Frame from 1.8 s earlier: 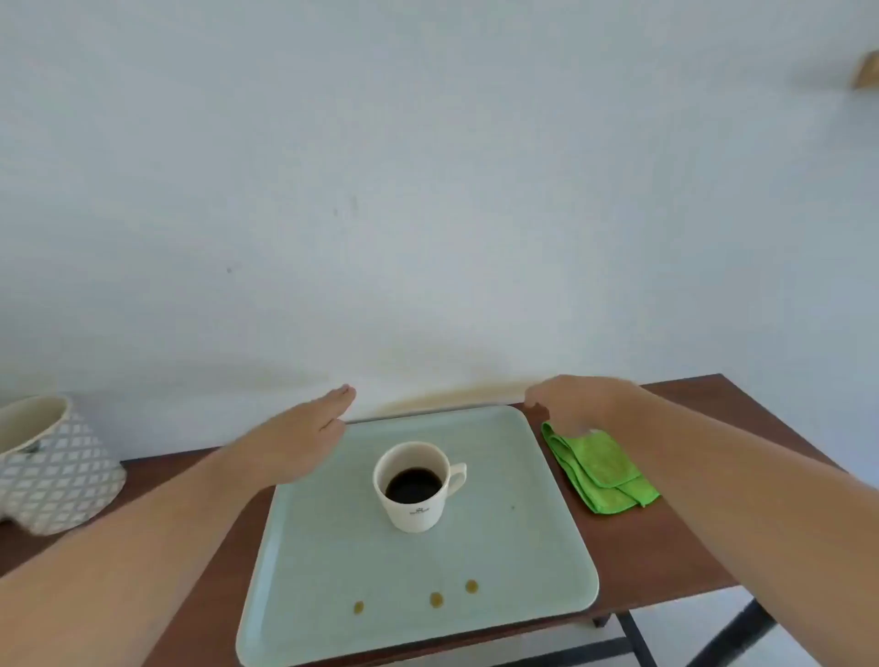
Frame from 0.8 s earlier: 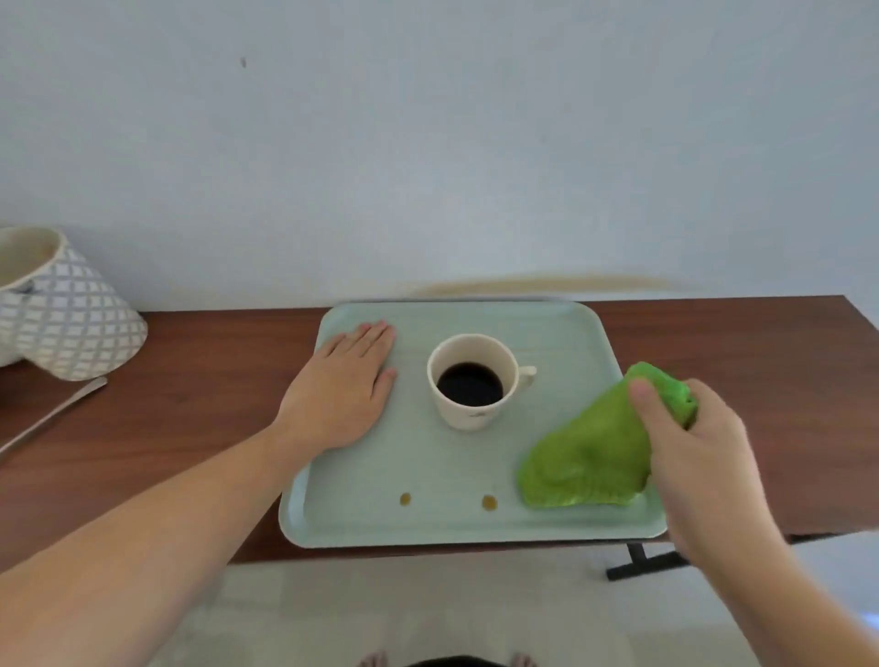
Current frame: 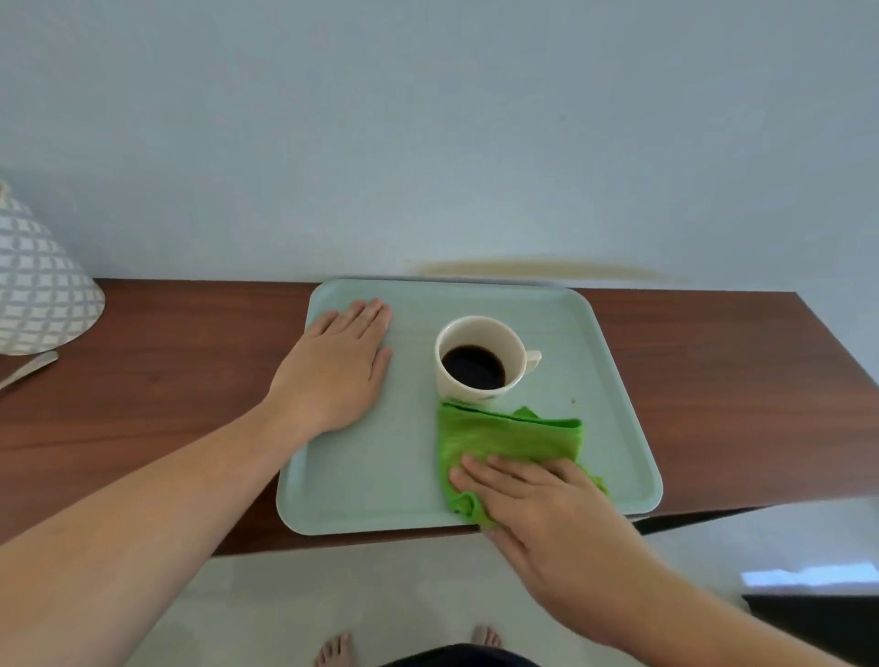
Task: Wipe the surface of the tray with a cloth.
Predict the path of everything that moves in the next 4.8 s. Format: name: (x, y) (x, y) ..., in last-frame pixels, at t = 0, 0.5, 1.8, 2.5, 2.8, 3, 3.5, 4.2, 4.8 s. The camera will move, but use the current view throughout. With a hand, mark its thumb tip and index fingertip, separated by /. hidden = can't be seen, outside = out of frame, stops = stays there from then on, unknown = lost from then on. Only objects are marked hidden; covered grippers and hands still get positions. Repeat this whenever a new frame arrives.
green cloth: (511, 454) (568, 436) (584, 388) (566, 377) (529, 310) (512, 289) (534, 385) (633, 358) (669, 340)
white coffee cup: (479, 360) (479, 360) (479, 360) (479, 360) (459, 350) (451, 347) stops
left hand: (384, 347)/(382, 305) (387, 349)/(384, 305) (395, 341)/(383, 294) (393, 341)/(384, 295) (394, 340)/(384, 299) (395, 339)/(387, 298) (392, 338)/(386, 295) (390, 340)/(387, 303) (313, 383)/(296, 410)
right hand: (488, 534)/(457, 483) (521, 503)/(502, 442) (539, 429)/(549, 374) (545, 411)/(544, 362) (503, 354)/(500, 311) (488, 327)/(484, 284) (503, 441)/(501, 388) (686, 342)/(645, 336) (594, 412)/(628, 428)

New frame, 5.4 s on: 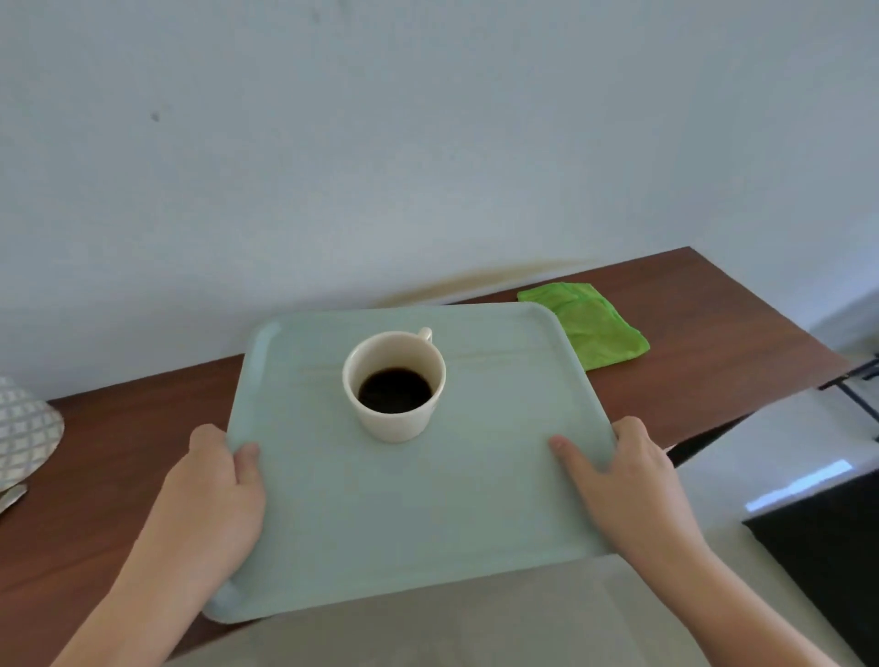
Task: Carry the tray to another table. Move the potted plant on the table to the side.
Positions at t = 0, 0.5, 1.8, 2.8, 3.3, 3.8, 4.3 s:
pale green tray: (416, 446) (731, 473) outside outside outside stops
white coffee cup: (394, 385) (749, 410) outside outside outside outside outside
left hand: (248, 441)/(233, 466) (579, 427)/(551, 447) outside outside outside outside outside
right hand: (557, 433)/(601, 453) outside outside outside outside outside outside

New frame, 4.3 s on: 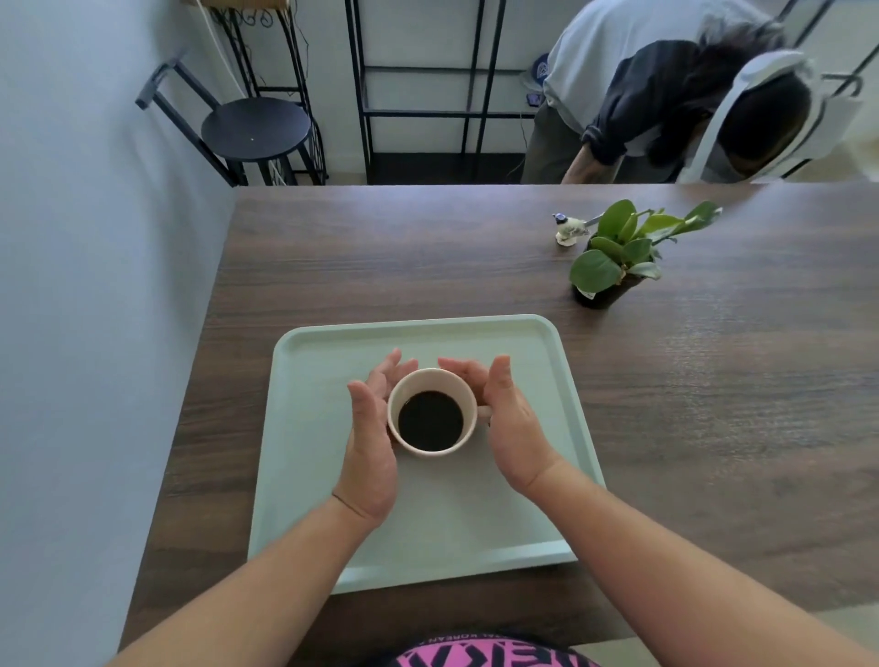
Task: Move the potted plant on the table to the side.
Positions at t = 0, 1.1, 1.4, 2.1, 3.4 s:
small potted plant: (615, 257) (615, 257) (615, 257) (619, 251) (337, 204)
left hand: (367, 382)/(406, 354) (345, 411)/(314, 375) (482, 270)/(469, 224) (581, 246)/(594, 240) (282, 257)/(226, 216)
right hand: (500, 358)/(439, 368) (543, 424)/(572, 370) (592, 300)/(662, 270) (587, 268)/(629, 245) (403, 256)/(439, 193)

